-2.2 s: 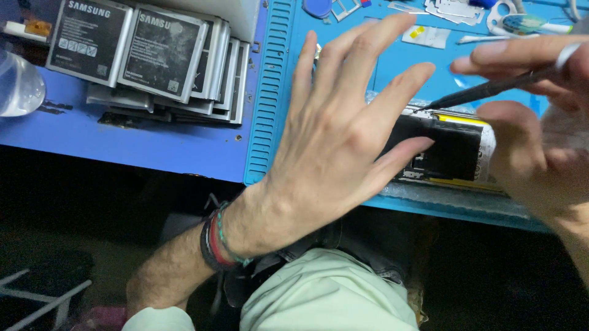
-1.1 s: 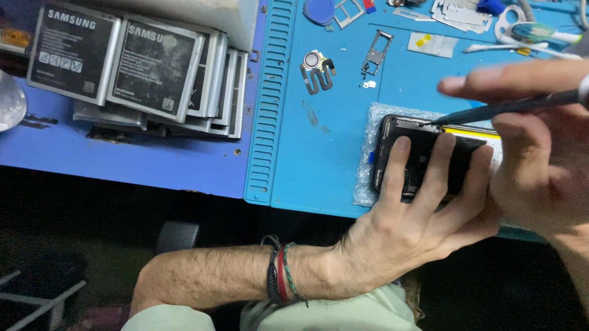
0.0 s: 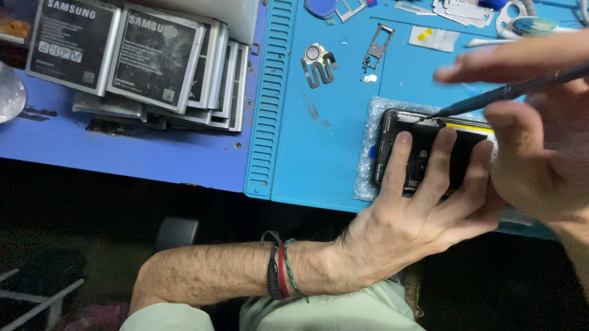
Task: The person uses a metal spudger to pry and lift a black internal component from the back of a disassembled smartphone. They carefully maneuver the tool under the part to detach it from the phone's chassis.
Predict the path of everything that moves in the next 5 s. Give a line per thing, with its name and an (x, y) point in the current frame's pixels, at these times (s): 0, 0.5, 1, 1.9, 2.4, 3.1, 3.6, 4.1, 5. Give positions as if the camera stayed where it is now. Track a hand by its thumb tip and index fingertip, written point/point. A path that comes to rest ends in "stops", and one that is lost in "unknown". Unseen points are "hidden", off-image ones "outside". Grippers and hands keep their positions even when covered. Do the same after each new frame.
dark precision screwdriver with silver cap: (514, 90) (516, 97) (517, 93) (438, 27) (437, 21) (523, 53) (556, 41) (539, 53) (560, 44)
black SIM card tray: (378, 44) (378, 44) (378, 44) (378, 44) (383, 41) (462, 66) (499, 43) (471, 63) (475, 53)
left hand: (477, 200)/(499, 182) (471, 194)/(494, 178) (475, 197)/(498, 183) (469, 207)/(502, 174) (466, 199)/(500, 176) (531, 244)/(458, 212) (514, 36)/(494, 54) (462, 65)/(458, 76) (473, 46)/(469, 60)
right hand: (503, 103)/(479, 53) (465, 92)/(492, 99) (467, 84)/(481, 86) (380, 57)/(402, 13) (380, 62)/(415, 18) (455, 82)/(486, 24) (486, 46)/(486, 28) (468, 57)/(463, 55) (492, 49)/(475, 13)

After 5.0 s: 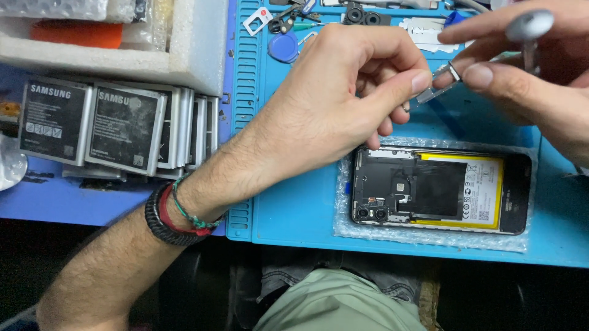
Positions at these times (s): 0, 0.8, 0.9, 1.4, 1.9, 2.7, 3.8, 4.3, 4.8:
dark precision screwdriver with silver cap: (531, 63) (502, 87) (491, 89) (476, 90) (475, 89) (452, 99) (439, 85) (442, 70) (498, 77)
black SIM card tray: (436, 84) (407, 118) (404, 122) (404, 129) (402, 128) (391, 133) (395, 132) (396, 122) (410, 124)
left hand: (427, 82)/(426, 95) (454, 239)/(454, 223) (470, 247)/(478, 218) (482, 234)/(477, 207) (480, 235)/(474, 209) (472, 234)/(478, 210) (466, 237)/(476, 212) (465, 237)/(475, 211) (470, 237)/(474, 209)
right hand: (461, 72)/(443, 35) (423, 115)/(422, 106) (418, 116)/(415, 104) (418, 124)/(435, 96) (416, 119)/(426, 96) (389, 123)/(393, 112) (393, 116)/(407, 113) (395, 98)/(414, 93) (422, 117)/(422, 101)

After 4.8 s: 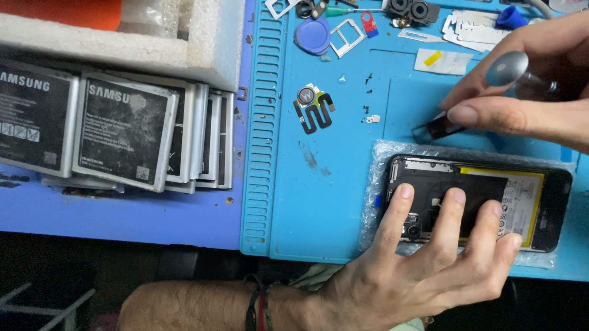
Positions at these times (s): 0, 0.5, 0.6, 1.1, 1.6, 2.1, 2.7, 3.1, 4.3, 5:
dark precision screwdriver with silver cap: (545, 85) (515, 112) (513, 118) (516, 130) (527, 133) (572, 80) (510, 94) (495, 84) (474, 100) (469, 105)
black SIM card tray: (436, 129) (451, 128) (452, 134) (447, 124) (445, 113) (485, 57) (427, 127) (428, 132) (418, 137) (417, 141)
right hand: (451, 122)/(451, 104) (450, 157)/(447, 115) (466, 136)/(446, 111) (482, 142)/(465, 116) (477, 121)/(451, 96) (494, 79)/(486, 58) (447, 115)/(447, 101) (436, 105)/(438, 100) (413, 118)/(419, 100) (410, 121)/(424, 103)

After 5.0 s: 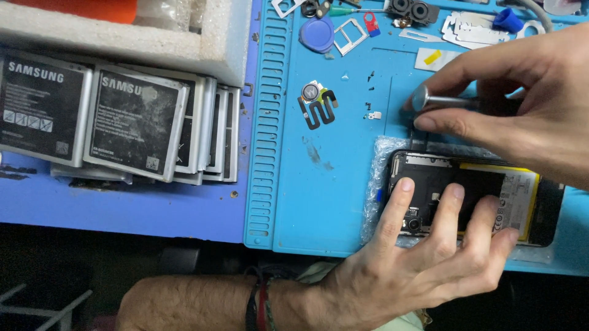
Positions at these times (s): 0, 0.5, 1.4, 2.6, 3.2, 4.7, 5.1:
dark precision screwdriver with silver cap: (469, 104) (464, 116) (433, 130) (501, 132) outside outside (573, 164)
left hand: (488, 245)/(507, 229) (482, 243)/(515, 222) (494, 250)/(533, 249) (479, 255)/(516, 245) (515, 308)/(560, 230) (460, 135)/(418, 159) (484, 175)/(470, 173)
right hand: (412, 120)/(425, 102) (416, 131)/(408, 119) (391, 143)/(387, 138) (456, 149)/(451, 138) outside outside/(579, 116) outside/(579, 162)

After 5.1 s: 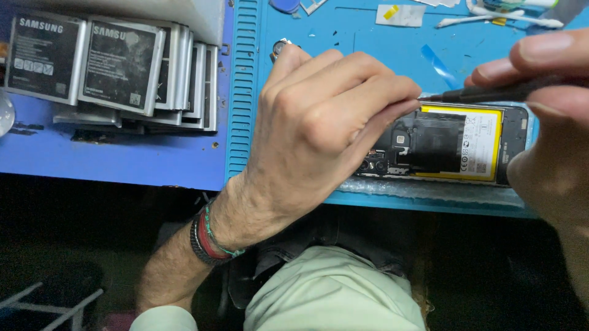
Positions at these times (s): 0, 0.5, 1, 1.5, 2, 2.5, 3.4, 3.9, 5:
dark precision screwdriver with silver cap: (515, 93) (512, 97) (510, 87) (504, 83) (508, 82) (505, 84) (510, 83) (504, 63) (503, 79)
left hand: (418, 91)/(410, 96) (423, 96)/(414, 101) (419, 107)/(421, 99) (428, 145)/(412, 104) (421, 135)/(406, 90) (361, 114)/(384, 101) (462, 185)/(491, 169) (471, 190)/(485, 174) (466, 187)/(487, 171)
right hand: (569, 101)/(526, 95) (559, 114)/(533, 93) (506, 64)/(494, 64) (480, 66)/(474, 82) (473, 68)/(475, 82) (479, 73)/(494, 95) (465, 83)/(468, 117) (497, 74)/(492, 14) (435, 88)/(451, 111)

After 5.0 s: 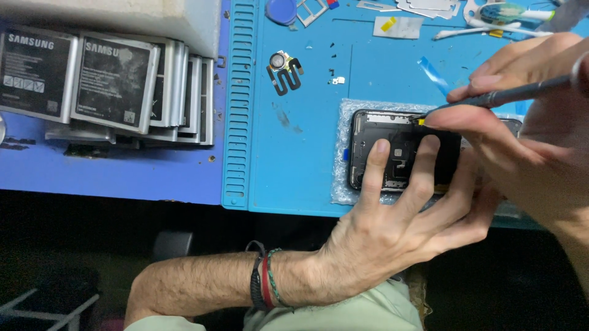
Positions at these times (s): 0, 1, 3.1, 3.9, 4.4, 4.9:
dark precision screwdriver with silver cap: (504, 97) (510, 99) (557, 128) (541, 133) (520, 153) (515, 160)
left hand: (466, 201)/(487, 187) (463, 198)/(486, 186) (297, 32)/(308, 60) (358, 81)/(362, 109) (419, 150)/(428, 154) (428, 161)/(420, 167)
right hand: (436, 103)/(452, 127) (451, 89)/(469, 105) outside/(556, 109) outside/(553, 108) (568, 175)/(547, 169) (544, 155)/(530, 127)

